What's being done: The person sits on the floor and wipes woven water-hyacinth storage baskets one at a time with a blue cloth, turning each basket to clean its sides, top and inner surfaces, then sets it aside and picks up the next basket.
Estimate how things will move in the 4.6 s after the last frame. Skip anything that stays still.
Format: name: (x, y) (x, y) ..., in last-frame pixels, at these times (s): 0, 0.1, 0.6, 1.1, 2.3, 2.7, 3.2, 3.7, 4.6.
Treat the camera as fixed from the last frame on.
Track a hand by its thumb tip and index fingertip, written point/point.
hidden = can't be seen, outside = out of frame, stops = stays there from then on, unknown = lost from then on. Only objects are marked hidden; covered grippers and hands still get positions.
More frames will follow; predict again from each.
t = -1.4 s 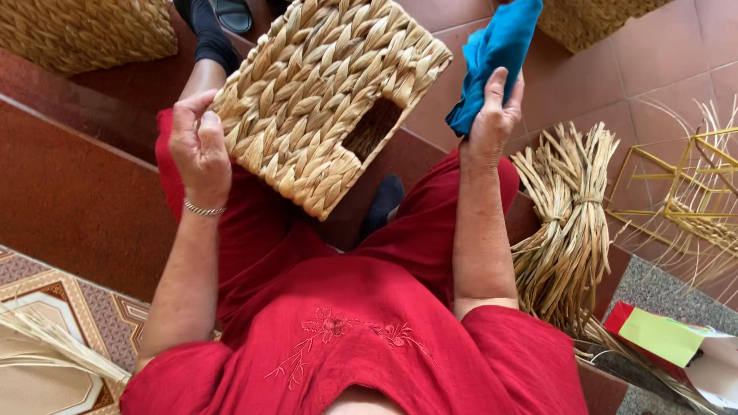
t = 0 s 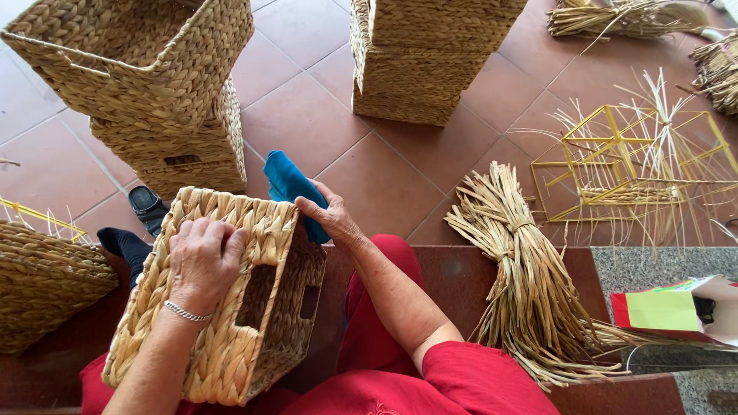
woven water-hyacinth basket: (219, 294) (214, 299) (192, 343) (196, 345) (288, 251) (284, 265) (277, 272) (284, 262) (239, 256)
blue cloth: (293, 190) (287, 191) (267, 250) (316, 255) (359, 168) (360, 178) (291, 215) (291, 203) (267, 229)
left hand: (246, 233)/(235, 236) (246, 244)/(229, 238) (251, 358)/(220, 301) (245, 376)/(222, 316) (219, 319)/(209, 317) (225, 301)/(184, 298) (193, 313)/(180, 314) (185, 311)/(185, 308) (116, 326)/(109, 322)
right hand: (299, 201)/(299, 182) (296, 201)/(293, 183) (276, 257)/(270, 240) (311, 257)/(314, 243) (363, 183)/(369, 162) (361, 194)/(368, 171) (301, 238)/(297, 222) (310, 220)/(297, 202) (270, 230)/(272, 219)

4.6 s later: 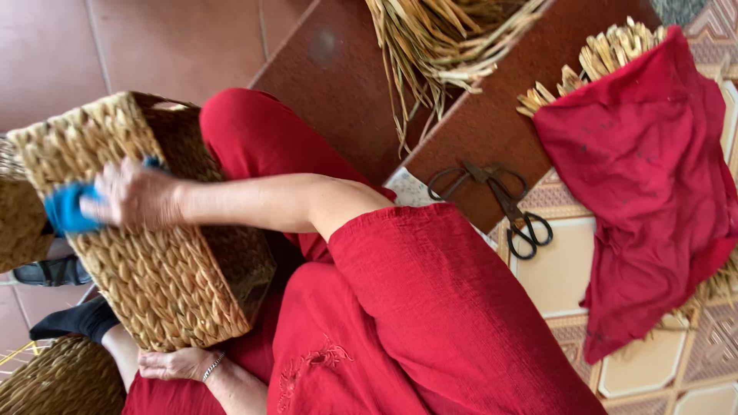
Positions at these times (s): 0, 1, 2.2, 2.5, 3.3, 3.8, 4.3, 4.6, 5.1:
woven water-hyacinth basket: (144, 225) (121, 193) (81, 209) (96, 193) (169, 195) (162, 202) (150, 196) (159, 209) (139, 197)
blue cloth: (76, 206) (33, 122) (6, 65) (126, 279) (160, 281) (80, 30) (187, 314) (96, 107) (178, 321)
left hand: (129, 357)/(127, 356) (113, 304)/(115, 297) (87, 312)/(84, 310) (104, 307)/(101, 301) (142, 325)/(144, 312) (141, 326)/(141, 313) (141, 323)/(143, 315) (140, 322)/(142, 311) (132, 322)/(138, 314)
right hand: (81, 204)/(63, 194) (83, 107)/(32, 108) (66, 94)/(11, 57) (163, 260)/(114, 270) (198, 249)/(157, 262) (101, 53)/outside (223, 299)/(193, 306) (147, 121)/(95, 96) (224, 314)/(184, 322)

